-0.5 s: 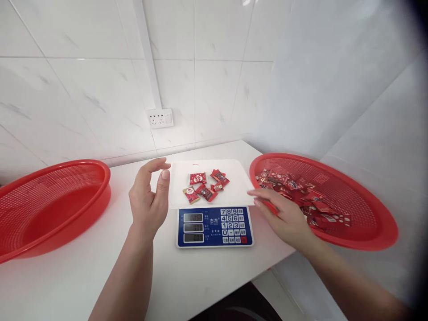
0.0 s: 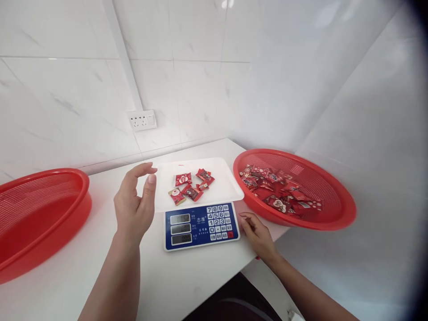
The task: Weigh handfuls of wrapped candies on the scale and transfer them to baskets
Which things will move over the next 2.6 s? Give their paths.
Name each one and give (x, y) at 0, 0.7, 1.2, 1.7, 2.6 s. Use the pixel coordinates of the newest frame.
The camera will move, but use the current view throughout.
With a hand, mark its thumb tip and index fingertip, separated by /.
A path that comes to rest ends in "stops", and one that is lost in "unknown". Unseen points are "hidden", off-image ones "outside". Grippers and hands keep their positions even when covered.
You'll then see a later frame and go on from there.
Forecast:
left hand: (150, 175)/(150, 165) (173, 192)/(172, 188) (168, 198)/(174, 195) (171, 199)/(178, 196) (172, 192)/(175, 188)
right hand: (241, 219)/(238, 216) (241, 222)/(237, 220) (214, 183)/(206, 174) (201, 180)/(192, 176) (201, 202)/(195, 201)

